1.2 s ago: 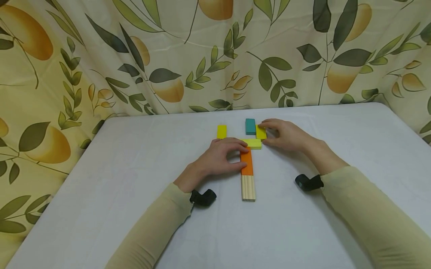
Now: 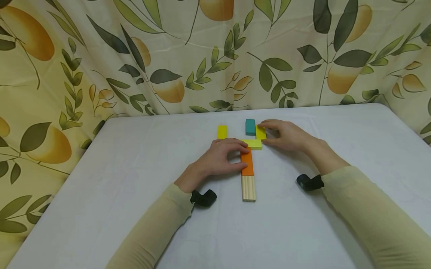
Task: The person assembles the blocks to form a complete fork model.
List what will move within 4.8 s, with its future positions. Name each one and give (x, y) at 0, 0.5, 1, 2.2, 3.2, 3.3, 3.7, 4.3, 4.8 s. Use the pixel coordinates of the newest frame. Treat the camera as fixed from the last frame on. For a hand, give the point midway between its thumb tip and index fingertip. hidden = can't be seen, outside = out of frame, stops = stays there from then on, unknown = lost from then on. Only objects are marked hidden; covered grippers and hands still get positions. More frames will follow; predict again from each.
right hand: (268, 134) (270, 129) (264, 125) (256, 127) (254, 128) (254, 127) (252, 128) stops

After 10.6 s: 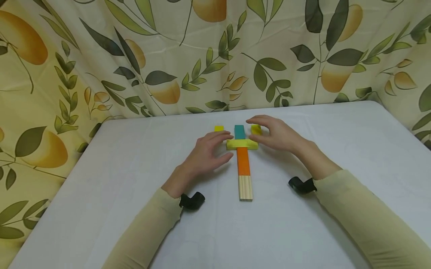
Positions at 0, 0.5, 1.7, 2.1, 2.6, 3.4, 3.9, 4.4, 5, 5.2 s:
left hand: (241, 146) (238, 143) (231, 136) unknown
right hand: (256, 130) (254, 133) (249, 141) (248, 143) (248, 145) stops

